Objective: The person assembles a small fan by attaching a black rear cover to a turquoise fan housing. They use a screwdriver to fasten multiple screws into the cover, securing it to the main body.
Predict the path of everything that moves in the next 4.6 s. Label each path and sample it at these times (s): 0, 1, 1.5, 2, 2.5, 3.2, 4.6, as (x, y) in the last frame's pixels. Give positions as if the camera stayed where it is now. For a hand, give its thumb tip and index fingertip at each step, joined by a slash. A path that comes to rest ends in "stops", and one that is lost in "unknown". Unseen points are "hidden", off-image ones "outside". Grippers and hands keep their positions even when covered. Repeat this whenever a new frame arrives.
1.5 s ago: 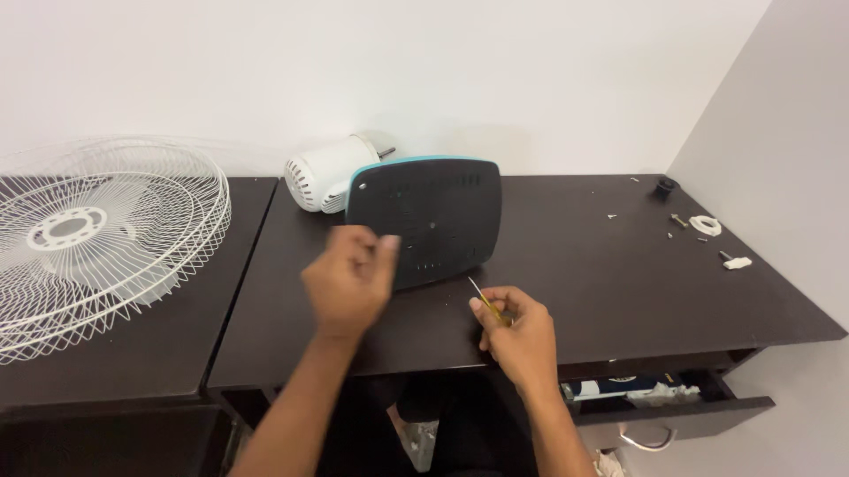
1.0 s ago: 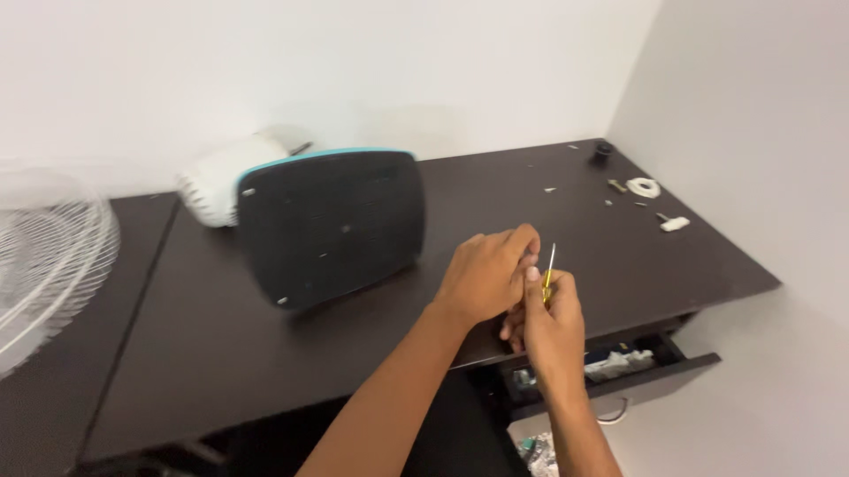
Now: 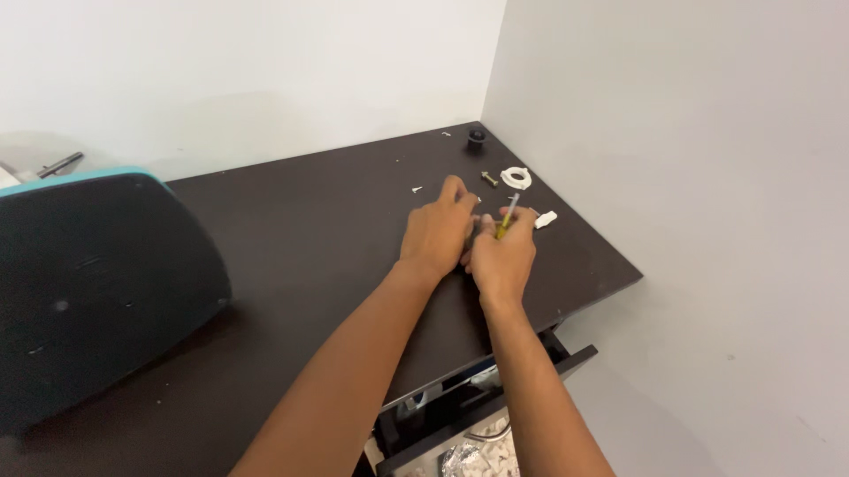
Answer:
yellow-handled screwdriver: (507, 220) (511, 224) (494, 225) (475, 217) (386, 245) (277, 287) (278, 290)
fan body with black and turquoise base: (86, 298) (86, 298) (86, 298) (86, 298) (86, 298) (86, 298) (69, 292)
small silver screw: (478, 200) hidden hidden hidden hidden (234, 301) (224, 307)
left hand: (473, 219)/(469, 208) (481, 230)/(486, 226) (469, 236)/(474, 236) (436, 289)/(444, 275) (343, 334)/(348, 322) (112, 289)/(110, 253) (145, 277)/(95, 207)
right hand: (484, 215)/(497, 213) (493, 236)/(504, 223) (482, 234)/(488, 227) (468, 237)/(471, 227) (375, 254)/(376, 245) (238, 302)/(250, 282) (236, 304)/(250, 287)

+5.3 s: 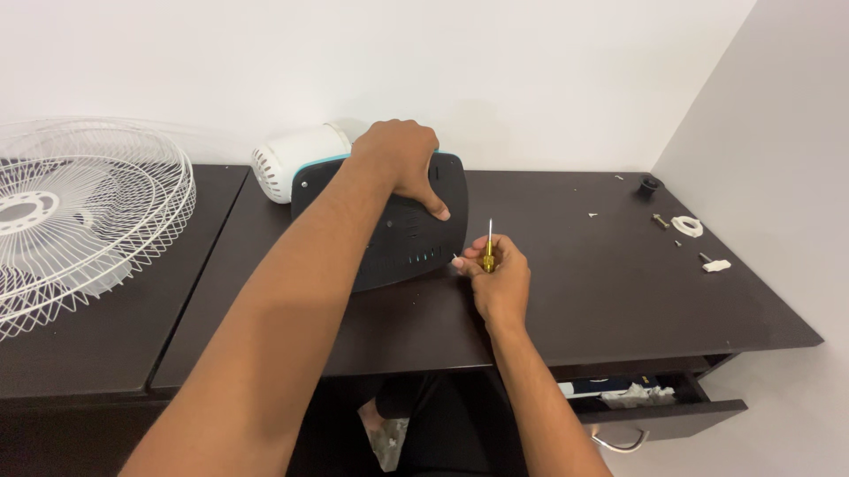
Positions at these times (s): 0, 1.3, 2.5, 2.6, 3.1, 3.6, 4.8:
yellow-handled screwdriver: (490, 252) (482, 252) (477, 277) (470, 279) stops
right hand: (458, 260)/(473, 250) (456, 256)/(464, 250) (467, 280)/(476, 264) (462, 284)/(476, 268) (472, 277)/(473, 278) (467, 278)/(475, 275) (475, 272)/(476, 284)

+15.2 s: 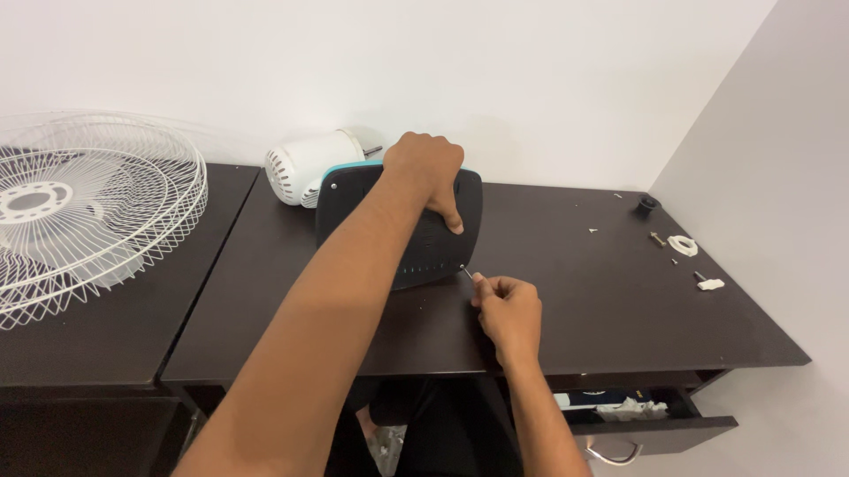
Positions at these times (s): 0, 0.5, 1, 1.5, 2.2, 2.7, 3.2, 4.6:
yellow-handled screwdriver: (471, 276) (473, 283) (469, 275) (470, 277) (474, 294) (505, 264) (562, 262) (668, 254)
fan body with black and turquoise base: (406, 228) (407, 228) (407, 227) (407, 226) (402, 226) (398, 227) (383, 225) (383, 225)
left hand: (452, 235)/(435, 184) (453, 235)/(435, 186) (452, 235)/(439, 184) (450, 236)/(433, 188) (452, 234)/(444, 168) (466, 233)/(448, 173) (538, 257)/(542, 217) (647, 258)/(652, 256)
right hand: (478, 277)/(475, 299) (470, 288)/(478, 290) (474, 279)/(477, 282) (477, 273)/(472, 294) (463, 287)/(462, 288) (502, 269)/(491, 278) (546, 258)/(554, 272) (656, 253)/(660, 257)

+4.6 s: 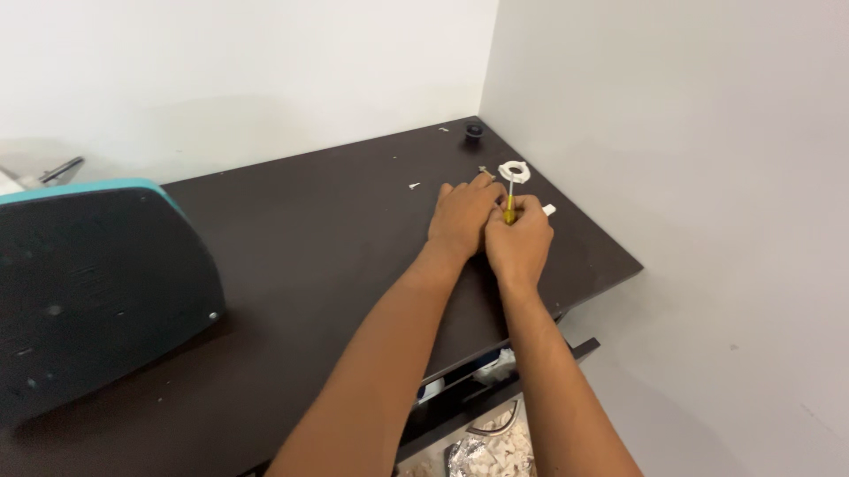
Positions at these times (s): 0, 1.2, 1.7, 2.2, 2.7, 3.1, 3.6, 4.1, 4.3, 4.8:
yellow-handled screwdriver: (511, 204) (535, 202) (513, 204) (330, 233) (212, 196) (217, 206) (181, 245) (202, 223) (208, 216) (218, 185)
fan body with black and turquoise base: (80, 305) (80, 305) (80, 305) (80, 305) (80, 305) (80, 305) (80, 269) (79, 265) (79, 263) (69, 265)
small silver screw: hidden hidden hidden hidden hidden hidden (0, 251) (35, 232) (43, 222) (66, 201)
left hand: (495, 211)/(502, 206) (471, 227)/(484, 215) (421, 287)/(435, 277) (289, 303)/(293, 268) (126, 232)/(93, 199) (146, 204)/(114, 192) (146, 258)/(88, 174) (156, 258)/(107, 177) (155, 258)/(110, 179) (145, 258)/(102, 177)
right hand: (497, 207)/(503, 209) (515, 195)/(517, 199) (491, 204)/(496, 205) (299, 229)/(307, 241) (168, 201)/(151, 190) (157, 208)/(155, 191) (131, 210)/(125, 200) (149, 197)/(145, 192) (153, 192)/(149, 189) (156, 181)/(171, 182)

